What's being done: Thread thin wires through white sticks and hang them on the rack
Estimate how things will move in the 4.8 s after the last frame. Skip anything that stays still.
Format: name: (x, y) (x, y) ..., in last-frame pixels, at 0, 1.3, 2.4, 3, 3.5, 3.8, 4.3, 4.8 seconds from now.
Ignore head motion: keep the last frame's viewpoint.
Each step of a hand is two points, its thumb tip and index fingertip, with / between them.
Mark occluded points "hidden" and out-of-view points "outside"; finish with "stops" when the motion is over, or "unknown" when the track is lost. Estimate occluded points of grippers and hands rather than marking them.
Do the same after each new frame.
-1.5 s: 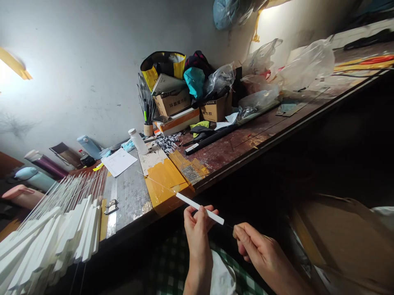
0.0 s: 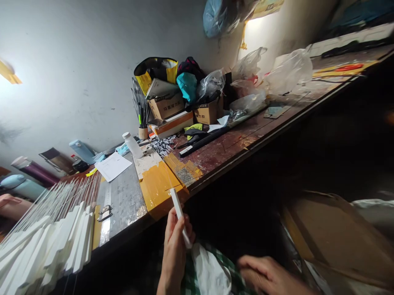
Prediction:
white stick with thin wire: (180, 218) (203, 239) (168, 247) (162, 253) (164, 239) (154, 240) (168, 242) (193, 224)
left hand: (183, 214)/(185, 208) (202, 245)/(204, 245) (165, 238)/(170, 233) (157, 240)/(169, 242) (166, 241)/(164, 241) (158, 241)/(153, 241) (165, 250)/(164, 242) (192, 246)/(185, 231)
right hand: (235, 255)/(240, 275) (210, 209)/(213, 215) (188, 180)/(184, 181) (189, 205)/(177, 207) (200, 237)/(188, 242) (198, 210)/(193, 214) (189, 216)/(179, 211) (223, 246)/(225, 252)

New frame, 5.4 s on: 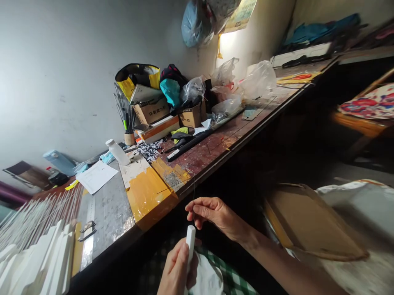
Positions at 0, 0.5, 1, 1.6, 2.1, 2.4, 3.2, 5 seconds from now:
white stick with thin wire: (190, 250) (192, 247) (191, 235) (190, 224) (192, 221) (189, 216) (190, 216) (203, 225)
left hand: (187, 241)/(198, 245) (191, 253)/(193, 246) unknown
right hand: (192, 206)/(185, 210) (196, 201)/(192, 204) (200, 186)/(195, 185) (218, 238)/(217, 245) (225, 237)/(225, 250) (226, 231)/(222, 236) (223, 231)/(223, 237) unknown

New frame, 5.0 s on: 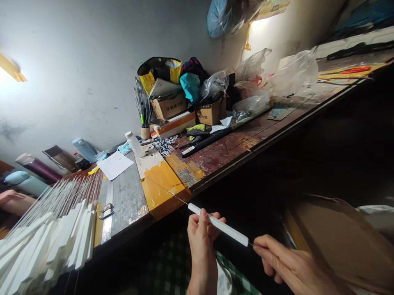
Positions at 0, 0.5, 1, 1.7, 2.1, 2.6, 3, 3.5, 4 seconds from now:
white stick with thin wire: (218, 225) (205, 225) (186, 224) (211, 245) (212, 244) (206, 245) (190, 238) (171, 247) (166, 260)
left hand: (202, 209)/(207, 218) (188, 211)/(195, 215) (183, 207)/(193, 208) (209, 248)/(210, 252) (211, 247)/(212, 249) (210, 251)/(206, 247) (192, 242)/(191, 238) (171, 236)/(177, 237) (162, 238)/(174, 249)

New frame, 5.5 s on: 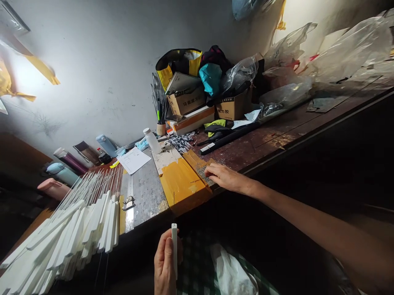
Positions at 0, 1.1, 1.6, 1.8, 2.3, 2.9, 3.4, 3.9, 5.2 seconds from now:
white stick with thin wire: (174, 250) (181, 247) (179, 245) (166, 248) (134, 274) (129, 277) (144, 252) (204, 223) (182, 272)
white cloth: (233, 273) (233, 273) (233, 273) (233, 273) (233, 273) (233, 273) (233, 273) (233, 273) (234, 287)
left hand: (170, 237)/(175, 230) (177, 238)/(179, 231) (178, 238)/(176, 230) (171, 245)/(167, 235) (134, 249)/(141, 249) (129, 241)/(138, 242) (145, 257)/(144, 243) (187, 279)/(186, 259) (183, 265)/(180, 249)
right hand: (211, 175)/(207, 179) (213, 222)/(200, 221) (217, 198)/(205, 201) (217, 178)/(201, 176) (167, 225)/(153, 222) (138, 228)/(127, 229) (145, 230)/(146, 233) (232, 241)/(227, 247) (240, 270)/(240, 274)

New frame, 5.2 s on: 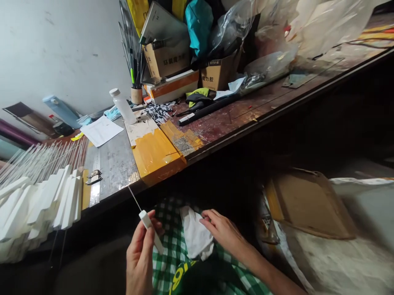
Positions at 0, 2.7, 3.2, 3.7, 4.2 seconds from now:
white cloth: (197, 233) (186, 231) (186, 217) stops
right hand: (203, 221)/(202, 224) (176, 233)/(184, 242) (129, 267)/(138, 275) (147, 259)/(158, 266) (151, 264)/(160, 270)

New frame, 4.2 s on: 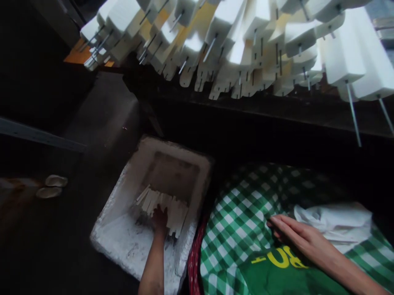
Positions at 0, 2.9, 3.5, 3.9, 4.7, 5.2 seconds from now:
white stick with thin wire: (371, 53) (371, 53) outside outside hidden hidden
right hand: (271, 220)/(270, 230) outside/(350, 203) unknown

